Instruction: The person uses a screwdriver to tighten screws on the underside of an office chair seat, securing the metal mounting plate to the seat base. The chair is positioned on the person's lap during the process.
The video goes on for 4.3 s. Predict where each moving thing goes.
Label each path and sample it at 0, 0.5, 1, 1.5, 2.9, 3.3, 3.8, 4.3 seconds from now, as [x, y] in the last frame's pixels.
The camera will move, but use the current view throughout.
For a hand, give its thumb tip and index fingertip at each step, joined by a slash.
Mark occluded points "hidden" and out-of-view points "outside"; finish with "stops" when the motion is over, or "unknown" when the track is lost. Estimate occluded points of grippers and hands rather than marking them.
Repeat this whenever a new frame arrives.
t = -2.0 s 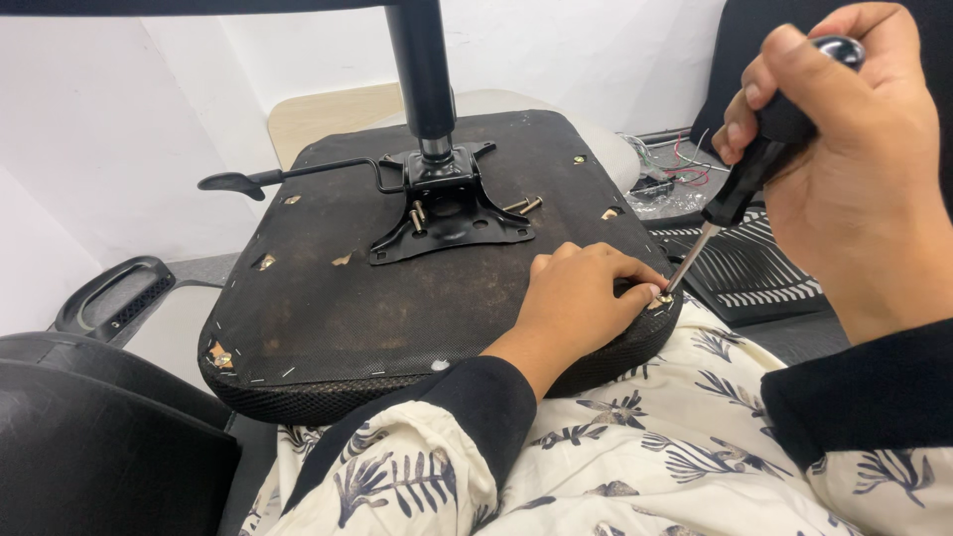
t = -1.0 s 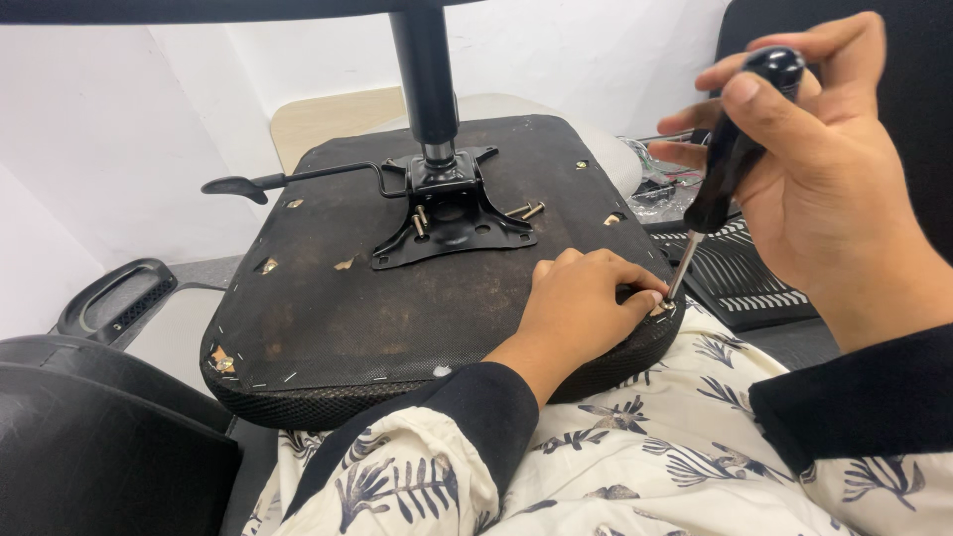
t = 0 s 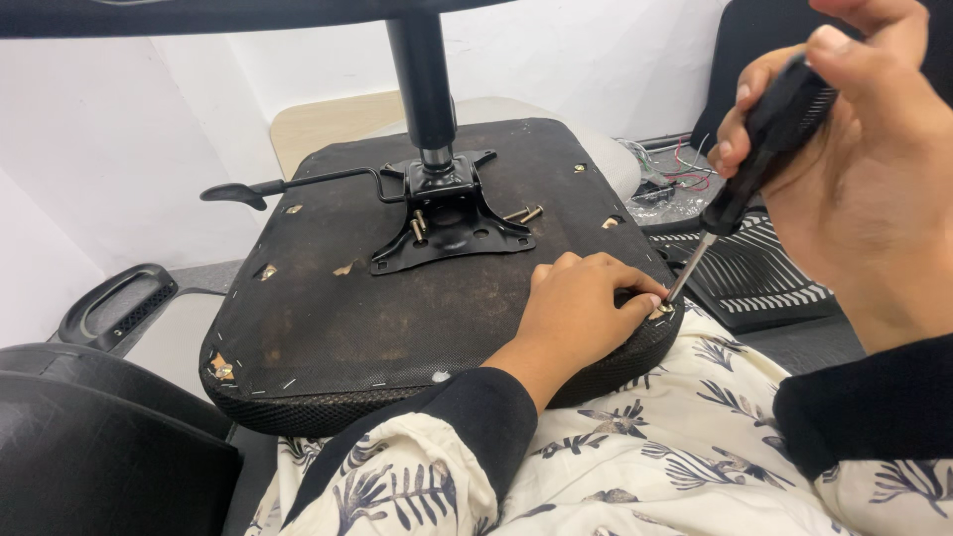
black-handled screwdriver: [744, 182] [737, 179] [725, 174] [710, 183] [735, 178] [745, 184] [727, 175] [735, 182]
left hand: [655, 303]/[660, 299] [655, 303]/[660, 299] [660, 305]/[662, 298] [699, 257]/[710, 252] [700, 296]/[692, 266] [689, 285]/[693, 273] [686, 287]/[686, 272] [689, 294]/[685, 278]
right hand: [821, 69]/[816, 37] [745, 95]/[814, 38] [793, 65]/[745, 17] [731, 91]/[754, 33] [744, 84]/[818, 46] [847, 72]/[772, 36] [813, 54]/[776, 27] [713, 76]/[763, 48]

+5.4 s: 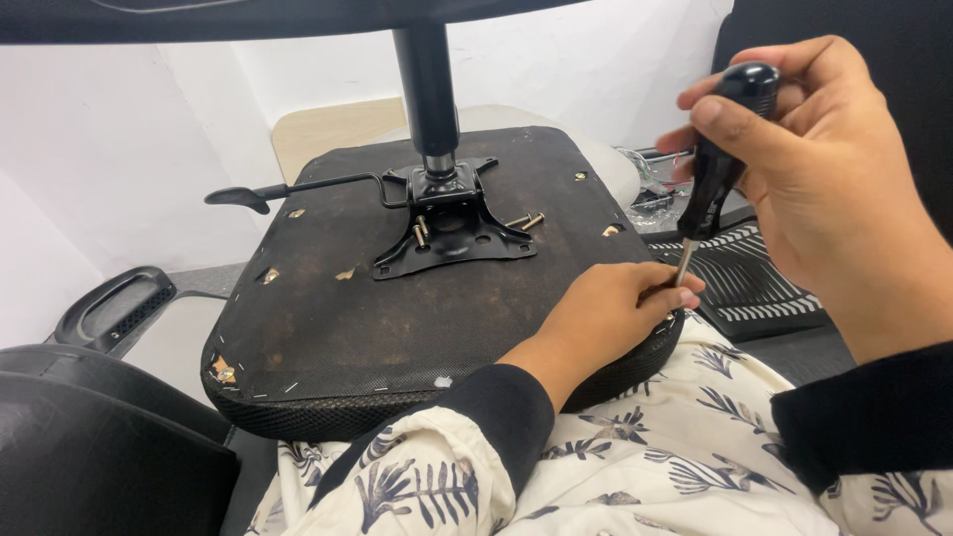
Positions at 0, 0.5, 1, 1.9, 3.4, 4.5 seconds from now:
black-handled screwdriver: [710, 191] [743, 190] [717, 188] [711, 187] [680, 193] [717, 179]
left hand: [690, 300]/[692, 290] [696, 295]/[691, 288] [699, 300]/[691, 294] [686, 290]/[697, 290] [687, 283]/[681, 291] [685, 77]/[767, 160]
right hand: [717, 101]/[755, 62] [831, 76]/[772, 66] [706, 83]/[774, 84] [722, 88]/[726, 73] [669, 120]/[676, 72] [743, 83]/[771, 65]

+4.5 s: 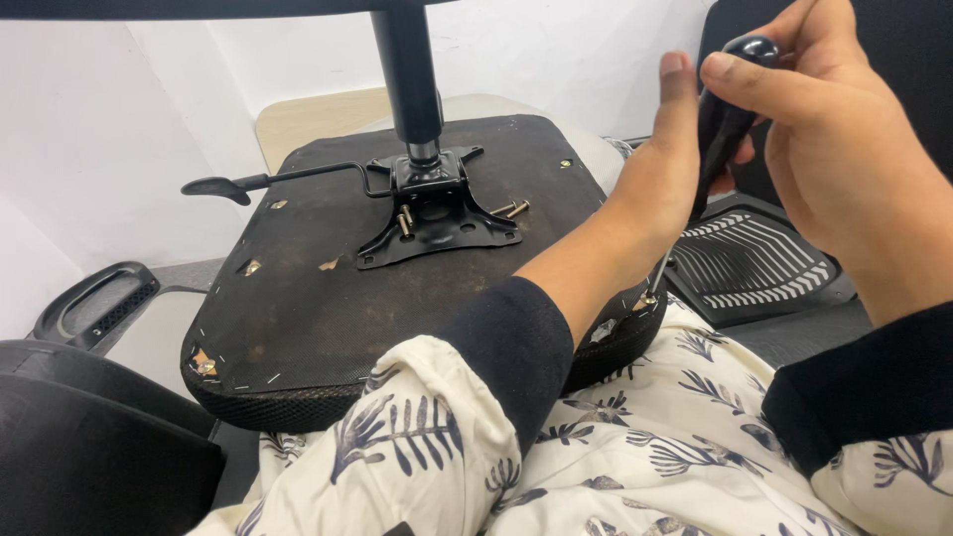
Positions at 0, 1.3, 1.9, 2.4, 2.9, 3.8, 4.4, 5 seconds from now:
black-handled screwdriver: [706, 167] [733, 180] [730, 172] [727, 172] [711, 177] [696, 204] [712, 176] [720, 206]
left hand: [674, 63]/[754, 148] [721, 137]/[765, 173] [722, 140]/[743, 165] [720, 138]/[743, 159] [693, 158]/[725, 173] [653, 201]/[684, 206] [690, 188]/[711, 201] [694, 204]/[733, 225]
right hand: [731, 68]/[758, 50] outside/[781, 68] outside/[782, 84] outside/[786, 82] [718, 3]/[757, 99] [712, 41]/[701, 119] outside/[750, 80] [749, 53]/[756, 126]

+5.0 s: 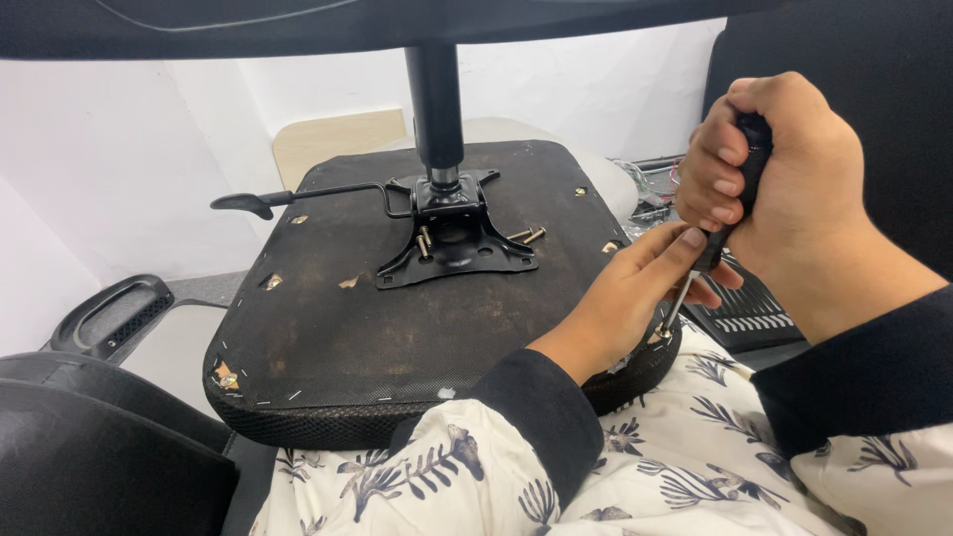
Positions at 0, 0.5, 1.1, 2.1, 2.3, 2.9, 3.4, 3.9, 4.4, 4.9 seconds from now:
black-handled screwdriver: [718, 231] [710, 213] [714, 231] [696, 208] [714, 204] [708, 220] [705, 227] [732, 226] [737, 222] [716, 207]
left hand: [692, 227]/[730, 248] [700, 231]/[726, 236] [701, 239]/[734, 248] [722, 245]/[688, 227] [738, 244]/[720, 233] [746, 255]/[700, 233] [747, 261]/[695, 241] [758, 270]/[716, 249] [748, 271]/[727, 245] [726, 257]/[723, 250]
right hand: [743, 89]/[750, 158] [740, 77]/[722, 138] [722, 76]/[807, 146] [705, 71]/[696, 124] [707, 53]/[737, 132] [752, 63]/[805, 141] [725, 68]/[792, 140] [775, 50]/[829, 136] [826, 46]/[795, 128] [729, 91]/[745, 152]

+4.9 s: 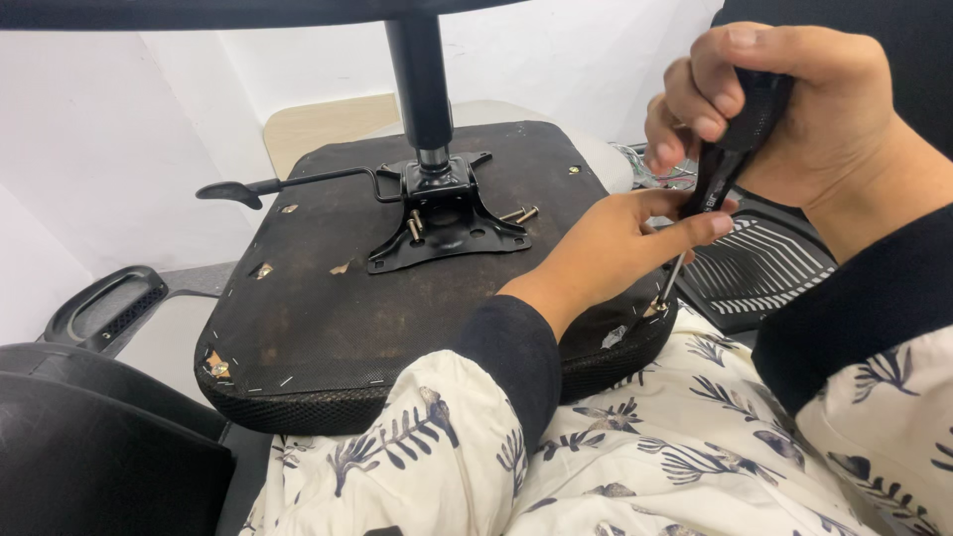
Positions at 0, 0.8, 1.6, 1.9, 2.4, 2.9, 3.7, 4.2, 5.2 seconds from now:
black-handled screwdriver: [718, 179] [715, 198] [712, 188] [728, 174] [720, 201] [729, 195] [775, 177] [721, 205] [653, 239]
left hand: [727, 230]/[725, 224] [735, 234]/[712, 229] [718, 230]/[688, 202] [719, 228]/[708, 217] [715, 243]/[714, 234] [717, 237]/[722, 237] [668, 257]/[664, 252] [387, 247]/[359, 227] [384, 260]/[380, 246]
right hand: [733, 51]/[749, 117] [746, 37]/[790, 113] [758, 9]/[745, 109] outside/[779, 97] [729, 20]/[787, 111] [780, 19]/[784, 96] outside/[861, 83] [574, 170]/[605, 217] [528, 237]/[538, 225]

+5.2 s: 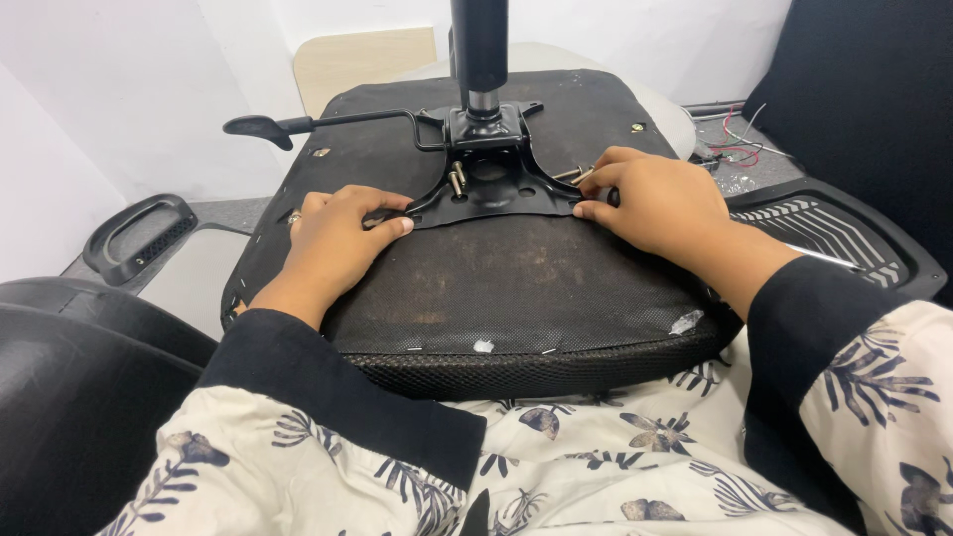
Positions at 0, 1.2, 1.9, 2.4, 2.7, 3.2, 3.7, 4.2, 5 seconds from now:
black-handled screwdriver: [730, 228] [711, 216] [707, 216] [710, 216] [708, 217] hidden hidden hidden hidden
metal bolt: [582, 176] [582, 176] [582, 176] [582, 176] [582, 176] [587, 182] [588, 171] [565, 201] hidden
left hand: [411, 228]/[407, 212] [399, 230]/[399, 211] [403, 237]/[403, 210] [409, 239]/[407, 212] [405, 239]/[404, 212] [410, 230]/[402, 204] [412, 234]/[399, 206] [457, 194]/[456, 174] [577, 220]/[560, 207]
right hand: [577, 213]/[589, 199] [576, 226]/[583, 207] [574, 224]/[585, 208] [577, 224]/[584, 207] [577, 223]/[586, 207] [610, 188]/[607, 173] [601, 179]/[605, 169] [580, 204]/[574, 187] [566, 205]/[578, 195]

